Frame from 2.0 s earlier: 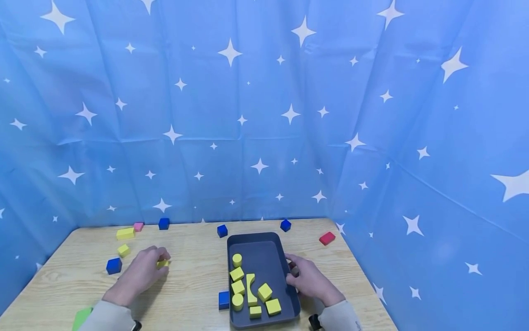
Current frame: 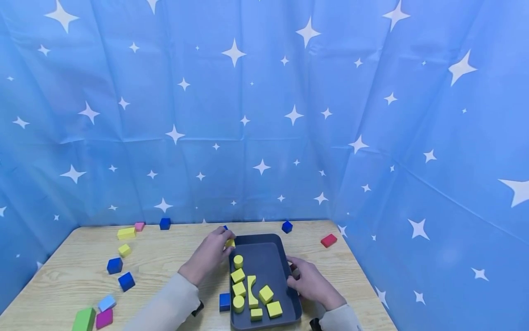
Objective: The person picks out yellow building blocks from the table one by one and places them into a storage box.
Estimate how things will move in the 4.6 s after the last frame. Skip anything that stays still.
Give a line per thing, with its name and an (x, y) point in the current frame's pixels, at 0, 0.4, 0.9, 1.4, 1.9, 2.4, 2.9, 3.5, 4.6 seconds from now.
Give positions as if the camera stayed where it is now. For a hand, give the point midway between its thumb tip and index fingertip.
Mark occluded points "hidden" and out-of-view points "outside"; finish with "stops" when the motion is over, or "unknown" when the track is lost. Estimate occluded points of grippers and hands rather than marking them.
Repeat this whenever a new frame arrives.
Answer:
left hand: (240, 245) (244, 247) (247, 250) (245, 249) (231, 247) (215, 247) (194, 247) (153, 244) (135, 252)

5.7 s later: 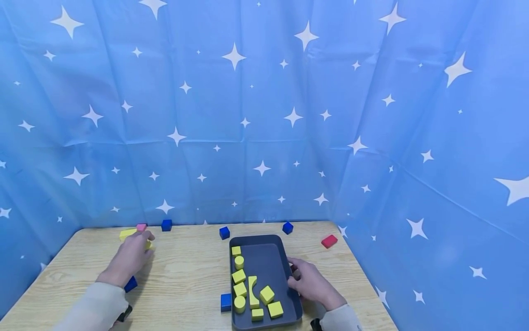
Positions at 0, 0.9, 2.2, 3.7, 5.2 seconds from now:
small yellow cube block: (148, 245) (178, 244) (231, 251) (250, 267) (250, 269)
left hand: (157, 245) (189, 247) (241, 254) (262, 267) (203, 246)

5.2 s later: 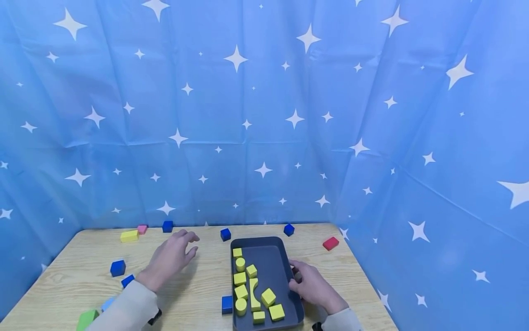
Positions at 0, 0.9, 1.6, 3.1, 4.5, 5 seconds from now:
yellow rectangular block: (129, 236) (129, 236) (133, 238) (143, 244) (162, 247) (179, 245)
left hand: (204, 247) (165, 244) (142, 240) (145, 246) (167, 247) (186, 246)

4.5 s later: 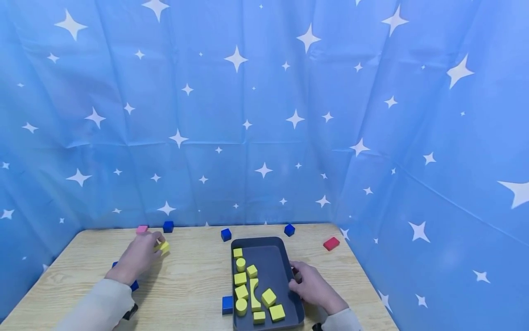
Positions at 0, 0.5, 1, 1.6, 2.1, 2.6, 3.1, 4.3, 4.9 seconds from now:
yellow rectangular block: (162, 247) (180, 245) (194, 244) (215, 245) (233, 247) (252, 254) (267, 265) (275, 280) (274, 280)
left hand: (168, 248) (187, 247) (202, 247) (223, 247) (241, 250) (260, 256) (276, 268) (285, 276) (264, 267)

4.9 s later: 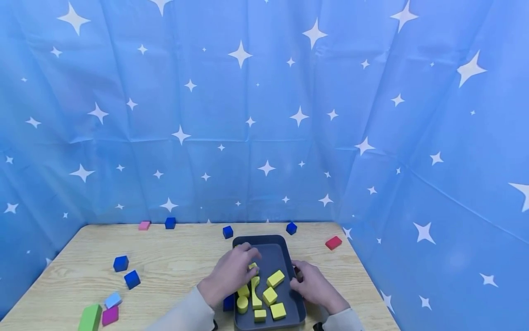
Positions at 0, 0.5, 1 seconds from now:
left hand: (266, 266) (238, 261) (236, 266)

